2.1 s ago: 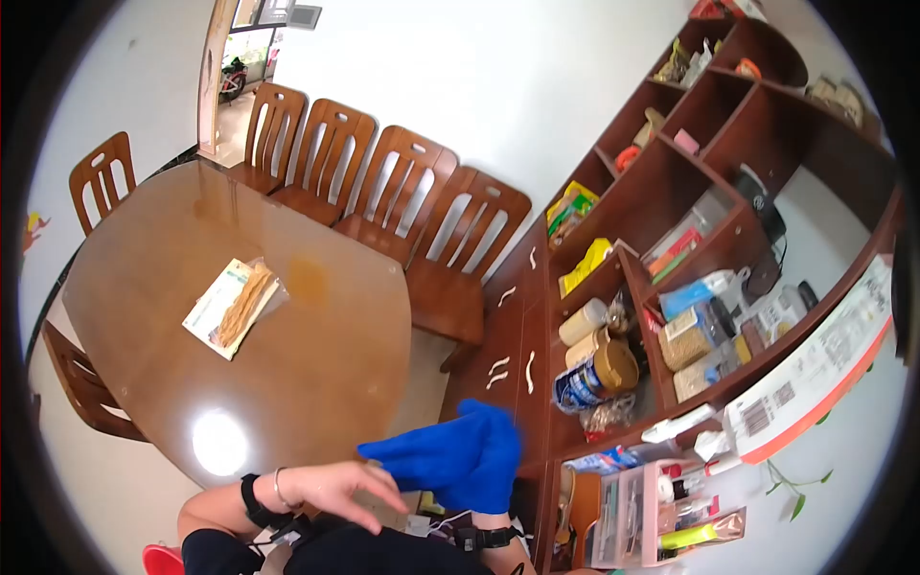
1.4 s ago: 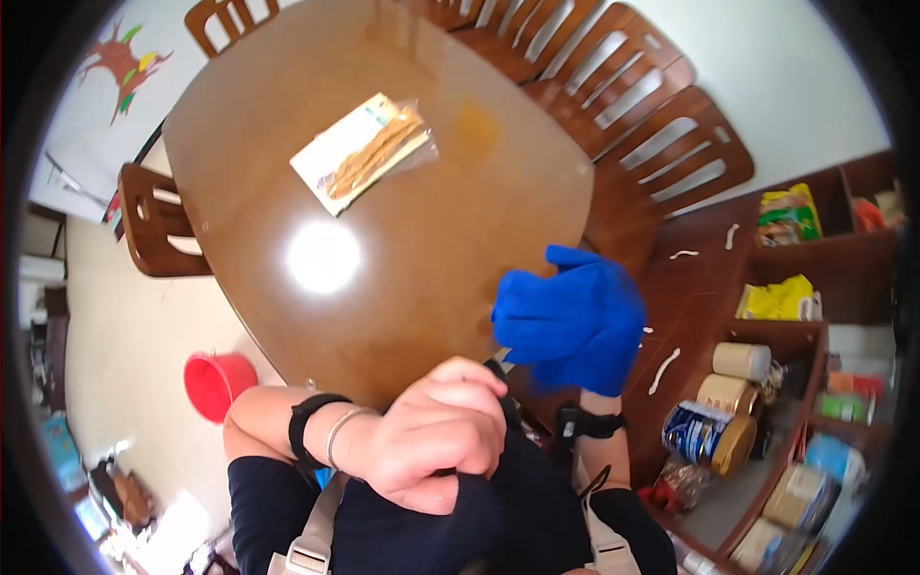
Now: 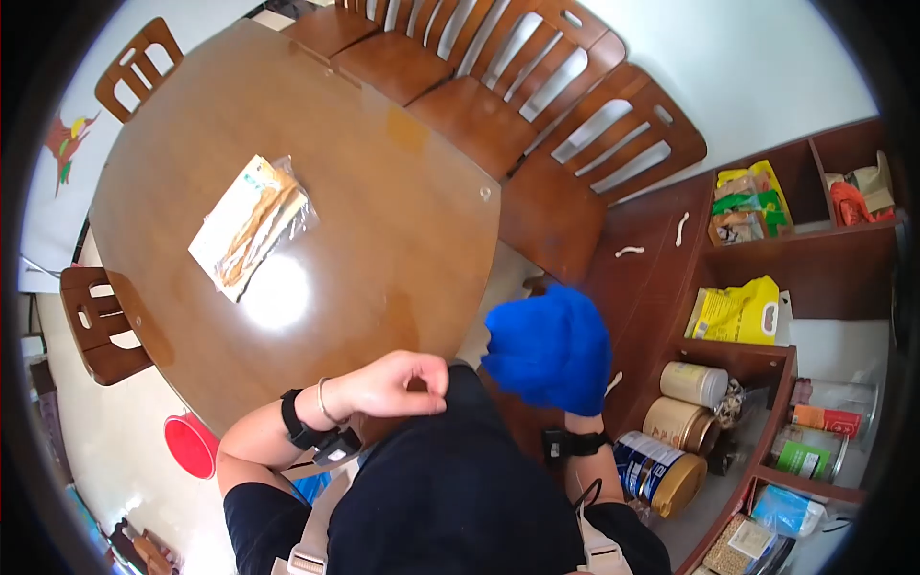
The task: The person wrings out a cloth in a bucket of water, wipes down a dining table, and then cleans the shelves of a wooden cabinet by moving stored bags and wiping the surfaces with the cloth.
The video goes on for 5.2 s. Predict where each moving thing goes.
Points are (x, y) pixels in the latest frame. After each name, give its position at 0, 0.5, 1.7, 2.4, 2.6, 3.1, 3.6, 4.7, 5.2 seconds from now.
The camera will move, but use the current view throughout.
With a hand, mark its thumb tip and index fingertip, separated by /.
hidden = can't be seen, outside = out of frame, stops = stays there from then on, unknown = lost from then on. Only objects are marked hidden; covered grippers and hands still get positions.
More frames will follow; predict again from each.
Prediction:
blue cloth: (551, 349) (601, 284) (678, 223) (680, 221) (692, 217) (693, 161) (685, 76) hidden hidden
left hand: (439, 403)/(430, 397) (415, 292)/(404, 260) (420, 257)/(405, 233) (417, 260)/(401, 236) (406, 264)/(392, 243) (443, 232)/(441, 217) (503, 149)/(494, 150) unknown
right hand: (576, 313)/(562, 303) (614, 247)/(599, 244) (687, 204)/(675, 199) (700, 202)/(686, 206) (717, 202)/(697, 201) (703, 145)/(693, 146) (677, 71)/(683, 68) unknown

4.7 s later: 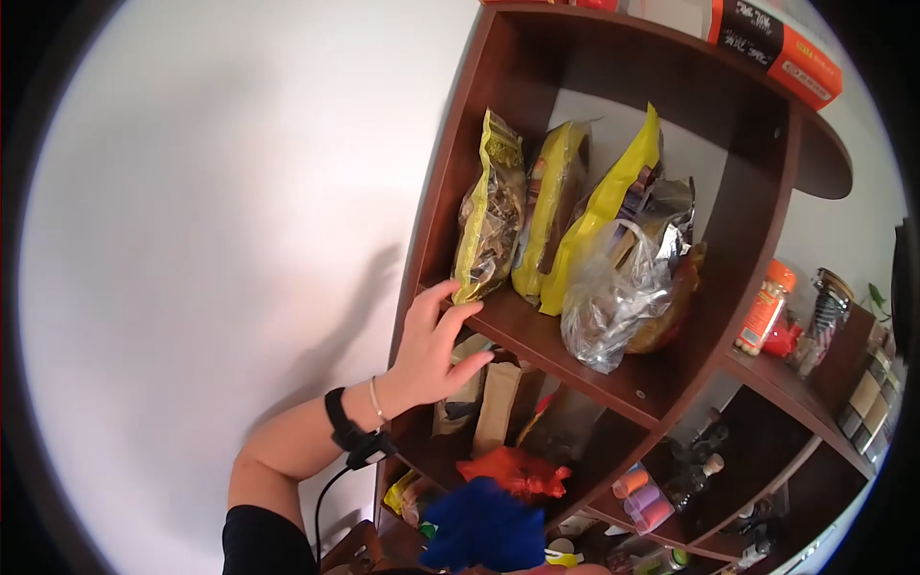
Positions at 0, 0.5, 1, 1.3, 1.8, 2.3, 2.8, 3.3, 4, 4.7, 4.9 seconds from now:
blue cloth: (484, 528) outside outside (505, 561) outside (427, 526) (432, 546) (554, 572) outside outside outside
silver foil pouch in clear plastic bag: (621, 285) (621, 285) (621, 285) (621, 285) (621, 285) (621, 285) (621, 285) (624, 286) (620, 253) (405, 394) (424, 424)
left hand: (484, 354)/(478, 309) (548, 342)/(542, 290) (630, 257)/(614, 197) (611, 222)/(593, 180) (706, 353)/(703, 264) (637, 342)/(640, 270) (637, 333)/(609, 249) (615, 332)/(592, 286) (622, 283)/(591, 239) (402, 445)/(392, 420) (425, 451)/(403, 420)
right hand: (458, 514)/(453, 513) (538, 554)/(528, 555) outside/(504, 557) (495, 558)/(499, 523) outside/(343, 572) (390, 508)/(412, 506) (406, 562)/(407, 556) (526, 569)/(554, 527) outside/(632, 574) outside/(602, 562) (563, 563)/(581, 553)

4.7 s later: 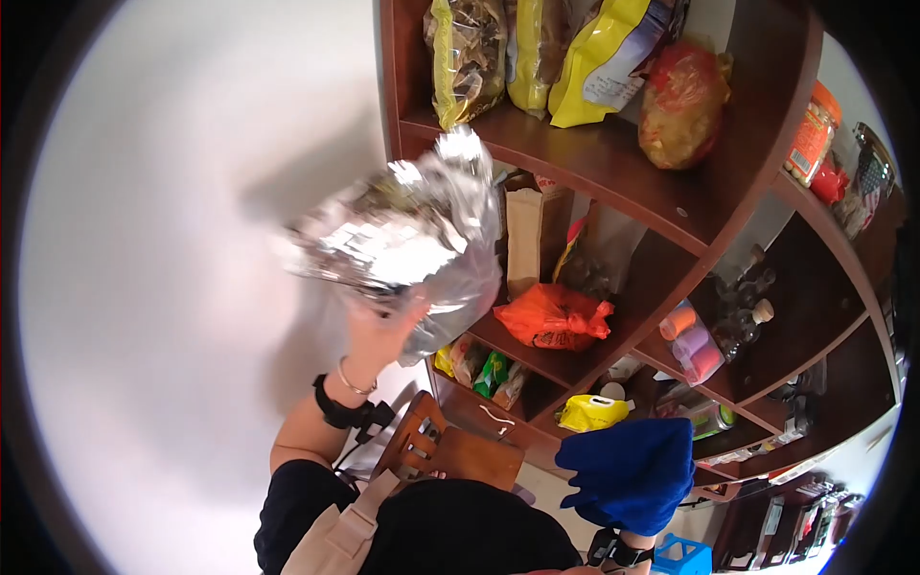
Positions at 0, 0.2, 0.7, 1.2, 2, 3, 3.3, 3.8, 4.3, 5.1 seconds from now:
blue cloth: (630, 471) (616, 460) (615, 464) (620, 450) (652, 459) (660, 433) (691, 309) (550, 120) (550, 136) (583, 181)
silver foil pouch in clear plastic bag: (410, 244) (446, 273) (505, 238) (484, 253) (480, 263) stops
yellow-edged bag of dried mushrooms: (467, 55) (467, 55) (467, 55) (467, 55) outside outside (430, 0) (353, 17) (337, 23) (225, 197)
yellow and brown packet in clear zip bag: (535, 55) (535, 55) (535, 55) (535, 55) (535, 55) outside outside outside outside (363, 146)
left hand: (420, 303)/(404, 278) (454, 304)/(424, 275) (507, 269)/(485, 248) (472, 296)/(428, 251) (552, 43)/(519, 14) (488, 32)/(478, 34) (478, 31)/(468, 32) (414, 46)/(401, 57) (416, 52)/(393, 62) (293, 224)/(299, 236)
right hand: (631, 445)/(652, 424) (610, 428)/(629, 414) (606, 427)/(605, 432) (602, 427)/(611, 424) (652, 452)/(674, 424) (651, 455)/(667, 361) (691, 275)/(714, 209) (508, 141)/(525, 85) (499, 106)/(494, 64) (545, 194)/(521, 140)

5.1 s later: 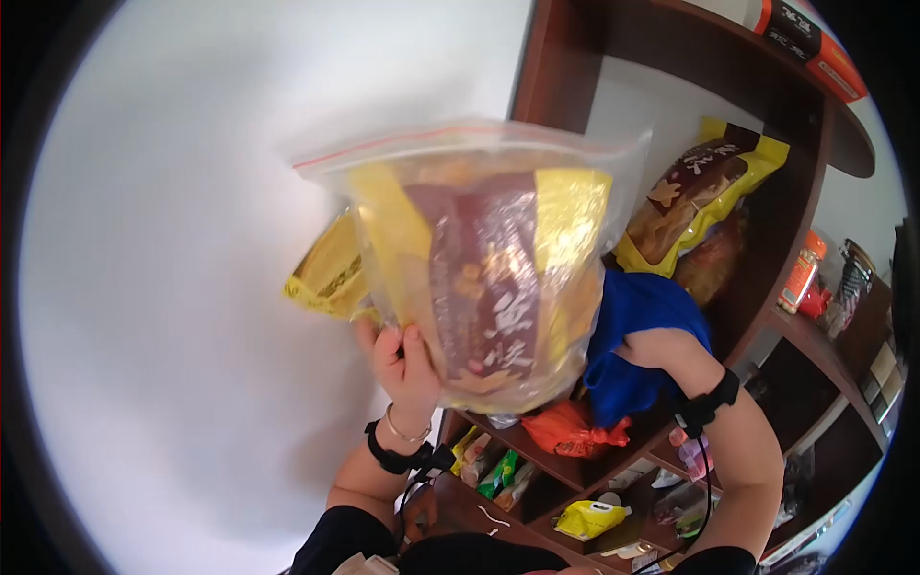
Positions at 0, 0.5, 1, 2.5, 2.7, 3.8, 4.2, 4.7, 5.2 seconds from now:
blue cloth: (640, 328) (599, 315) (538, 278) (546, 282) (535, 295) (538, 98) (603, 72) (580, 184) (532, 252)
yellow-edged bag of dried mushrooms: (331, 273) (412, 348) (447, 364) (449, 379) (443, 390) (470, 392) (459, 387) (453, 385) (489, 415)
yellow and brown packet in clear zip bag: (482, 273) (479, 411) (501, 408) (499, 412) (494, 422) (509, 434) (509, 400) (498, 410) (510, 451)
left hand: (415, 325)/(415, 337) (401, 403)/(407, 395) (426, 400)/(432, 392) (431, 414)/(434, 410) (430, 420)/(432, 416) (432, 431)/(432, 425) (436, 428)/(429, 411) (425, 426)/(421, 415) (446, 448)/(450, 435)
right hand: (611, 335)/(601, 293) (586, 336)/(565, 306) (516, 255)/(544, 258) (543, 265)/(538, 261) (554, 270)/(529, 262) (522, 90)/(527, 65) (580, 42)/(591, 29) (580, 138)/(578, 149) (532, 248)/(531, 238)

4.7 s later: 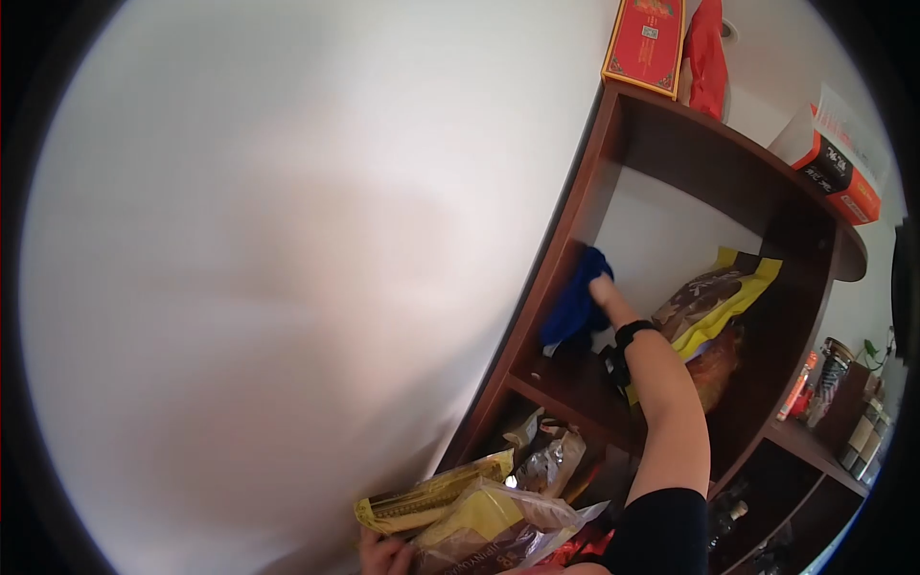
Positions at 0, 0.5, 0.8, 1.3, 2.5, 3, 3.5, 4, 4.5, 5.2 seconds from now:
blue cloth: (578, 299) (543, 375) (563, 351) (565, 332) (651, 434) (699, 490) outside outside outside outside
yellow-edged bag of dried mushrooms: (431, 496) (470, 525) (452, 521) (431, 507) (486, 533) (393, 372) (578, 180) (605, 274) (603, 277) (578, 299)
yellow and brown packet in clear zip bag: (496, 532) (513, 573) (503, 560) (490, 543) outside (540, 451) (641, 257) (645, 287) (636, 286) (617, 276)
left hand: (410, 543)/(405, 531) (434, 566)/(439, 553) (420, 560)/(424, 551) (403, 553)/(404, 550) (456, 569)/(461, 561) (454, 457)/(471, 459) (631, 250)/(617, 265) (650, 317)/(620, 308) (631, 361)/(609, 295) (703, 393)/(690, 361)
right hand: (586, 253)/(579, 262) (546, 372)/(541, 359) (553, 348)/(554, 341) (559, 335)/(565, 336) (674, 481)/(666, 460) (709, 532)/(713, 502) outside/(702, 538) outside outside outside

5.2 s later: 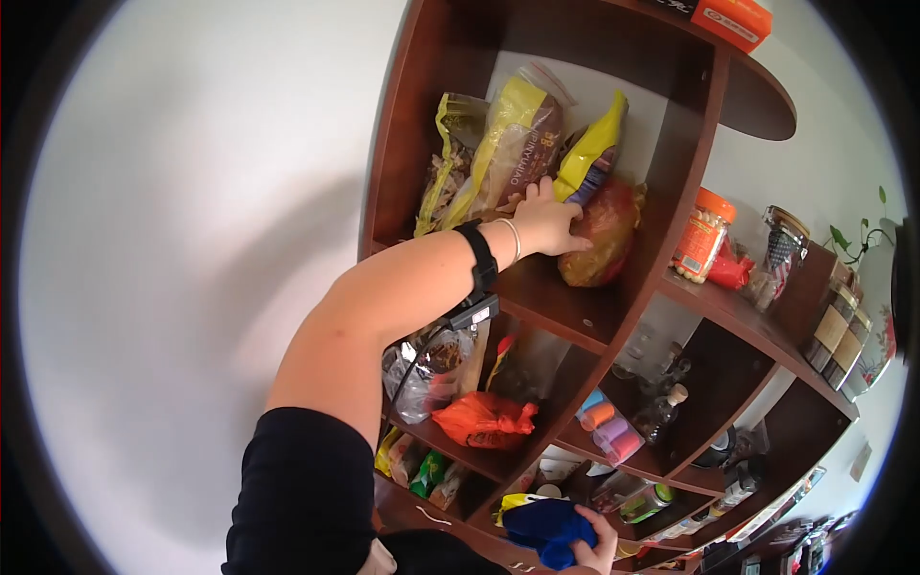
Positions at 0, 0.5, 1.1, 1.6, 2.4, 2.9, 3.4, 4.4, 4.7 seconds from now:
blue cloth: (551, 528) (569, 564) (580, 557) (611, 400) (538, 292) (569, 290) (591, 290) (564, 337) (569, 330)
yellow and brown food packet: (589, 155) (587, 153) (562, 134) (540, 116) (534, 107) (543, 106) (541, 111) (536, 124) (537, 114)
knotted yellow plastic bag with red print: (604, 234) (601, 231) (590, 227) (600, 170) (592, 151) (587, 164) (575, 168) (585, 177) (593, 169)
left hand: (588, 248)/(573, 218) (572, 219)/(565, 201) (563, 184)/(559, 183) (540, 133)/(540, 147) (527, 124)/(538, 138) (531, 138)/(538, 144) stops
right hand: (577, 542)/(582, 511) outside/(593, 550) (611, 569)/(622, 540) (661, 403)/(684, 364) (520, 268)/(511, 250) (531, 259)/(528, 248) (580, 240)/(589, 235) (550, 316)/(579, 298) (567, 294)/(562, 268)

